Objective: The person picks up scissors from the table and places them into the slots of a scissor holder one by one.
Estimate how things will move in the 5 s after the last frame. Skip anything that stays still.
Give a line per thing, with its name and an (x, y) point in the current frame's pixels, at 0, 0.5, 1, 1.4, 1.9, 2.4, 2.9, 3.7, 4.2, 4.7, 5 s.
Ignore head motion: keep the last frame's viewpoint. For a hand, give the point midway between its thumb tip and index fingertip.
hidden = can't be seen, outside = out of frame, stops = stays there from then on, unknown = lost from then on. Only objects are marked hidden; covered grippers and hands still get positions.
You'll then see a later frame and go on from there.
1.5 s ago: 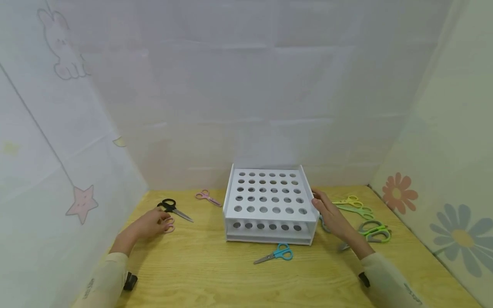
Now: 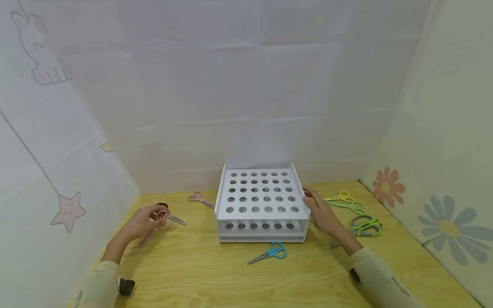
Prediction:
pink scissors: (156, 224) (168, 216) (183, 210) (203, 207) (220, 195) (221, 192) (228, 202) (231, 206) stops
left hand: (171, 216) (180, 207) (196, 203) (213, 200) (225, 190) (226, 188) (236, 199) (239, 203) (240, 200) (216, 183) (193, 183)

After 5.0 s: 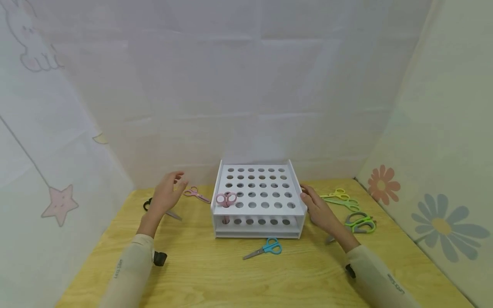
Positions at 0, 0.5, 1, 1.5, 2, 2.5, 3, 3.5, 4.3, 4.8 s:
black scissors: (163, 210) (163, 210) (160, 208) (161, 209) (160, 211) (161, 204) (166, 197) (172, 181) (171, 172) (194, 179)
white scissor holder with holes: (259, 198) (259, 198) (259, 198) (259, 198) (259, 198) (259, 198) (259, 198) (259, 198) (249, 200) (246, 199)
left hand: (188, 178) (159, 196) (154, 208) (154, 211) (156, 205) (157, 193) (164, 182) (173, 168) (173, 159) (195, 169)
right hand: (306, 189) (307, 188) (306, 188) (306, 188) (306, 188) (306, 188) (306, 188) (306, 188) (297, 191) (294, 190)

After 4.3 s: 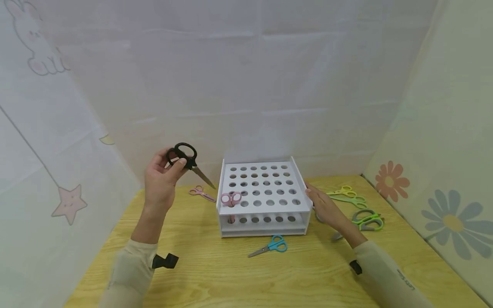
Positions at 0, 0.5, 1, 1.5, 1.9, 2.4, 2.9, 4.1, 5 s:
black scissors: (192, 165) (213, 175) (220, 180) (227, 184) (228, 188) stops
left hand: (186, 155) (208, 166) (217, 171) (227, 175) (231, 179) (232, 181) (222, 172) (199, 187) (197, 195)

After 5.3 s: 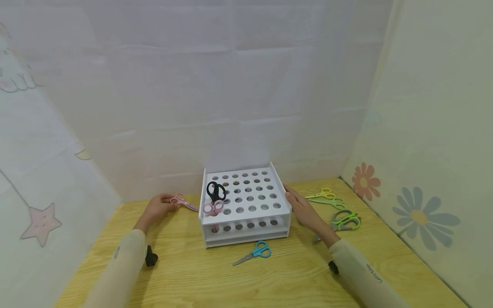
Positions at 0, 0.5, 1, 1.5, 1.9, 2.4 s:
pink scissors with purple blades: (185, 204) (188, 195) (188, 196) (185, 194) (183, 187) (187, 184)
left hand: (179, 202) (183, 193) (182, 192) (178, 187) (177, 178) (182, 168)

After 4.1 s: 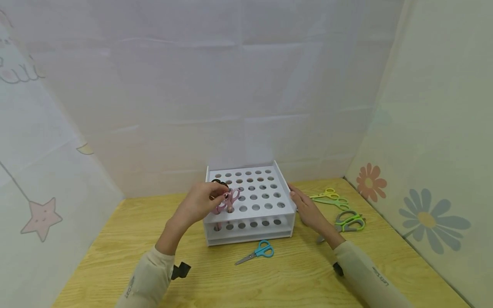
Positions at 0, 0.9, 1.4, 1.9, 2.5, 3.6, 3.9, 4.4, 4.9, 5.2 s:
turquoise scissors: (256, 253) (256, 253) (256, 253) (256, 253) (256, 253) (256, 253) (256, 253) (256, 253) (262, 262) (262, 257)
left hand: (231, 197) (232, 200) (221, 176) (210, 177) (210, 182) stops
right hand: (295, 188) (296, 189) (296, 189) (296, 189) (295, 189) (283, 253) (278, 254) (277, 253) (278, 252) (274, 240)

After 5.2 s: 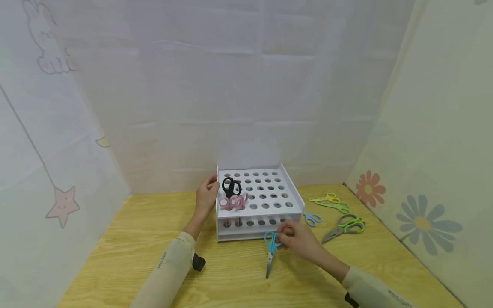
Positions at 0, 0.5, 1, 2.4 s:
turquoise scissors: (271, 252) (269, 193) (256, 196) (253, 205)
right hand: (283, 236) (285, 185) (268, 187) (274, 194)

